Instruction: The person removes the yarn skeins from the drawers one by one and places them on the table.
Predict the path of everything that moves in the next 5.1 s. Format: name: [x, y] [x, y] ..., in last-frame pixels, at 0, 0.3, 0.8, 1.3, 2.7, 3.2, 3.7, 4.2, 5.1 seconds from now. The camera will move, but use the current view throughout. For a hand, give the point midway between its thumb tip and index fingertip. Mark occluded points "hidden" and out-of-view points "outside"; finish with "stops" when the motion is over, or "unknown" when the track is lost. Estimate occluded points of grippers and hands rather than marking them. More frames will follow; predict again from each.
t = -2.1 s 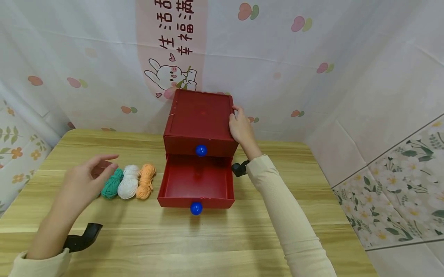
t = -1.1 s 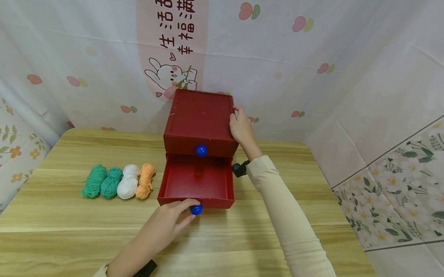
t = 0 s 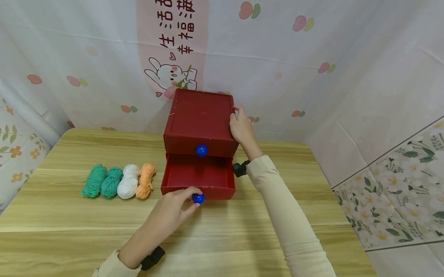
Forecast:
red middle drawer with blue knob: [198, 192] [198, 191] [198, 181] [199, 171] [197, 162] stops
red bottom drawer with blue knob: hidden hidden hidden hidden [198, 174] [198, 174] [198, 175] [193, 180] [191, 195]
left hand: [203, 202] [202, 200] [202, 189] [202, 179] [195, 178] [203, 178] [202, 179] [197, 186] [193, 205]

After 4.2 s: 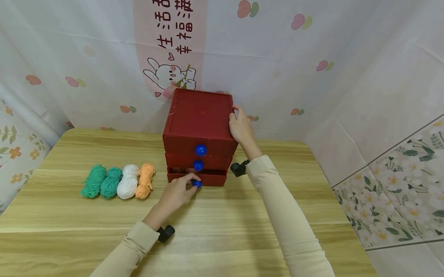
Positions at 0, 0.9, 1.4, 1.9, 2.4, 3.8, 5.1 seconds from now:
red bottom drawer with blue knob: [197, 179] [196, 194] [196, 206] [195, 214] stops
dusty pink yarn skein: hidden [196, 189] [196, 189] [196, 189] [196, 189] [203, 192] [74, 177]
left hand: [201, 184] [199, 203] [198, 217] [198, 226] [197, 202] [201, 196] [72, 175]

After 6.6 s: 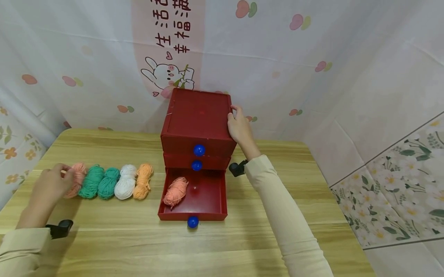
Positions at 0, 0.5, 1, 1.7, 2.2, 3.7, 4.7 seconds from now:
coral yarn skein: [176, 192] [176, 192] [176, 192] [181, 188] [185, 190] [174, 187] [66, 164]
left hand: [71, 170] [86, 159] [142, 164] [184, 188] [189, 192] [180, 182] [74, 161]

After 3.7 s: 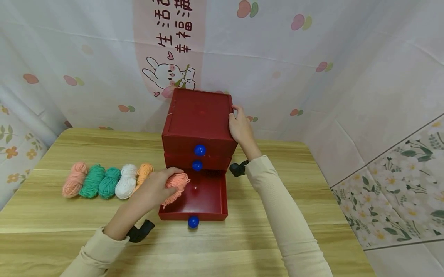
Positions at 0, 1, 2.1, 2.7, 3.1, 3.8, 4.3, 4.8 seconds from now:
coral yarn skein: [175, 187] [68, 163] [59, 177] [50, 178] stops
left hand: [181, 181] [75, 160] [60, 167] [99, 165] [161, 205] [196, 227] [196, 218] unknown

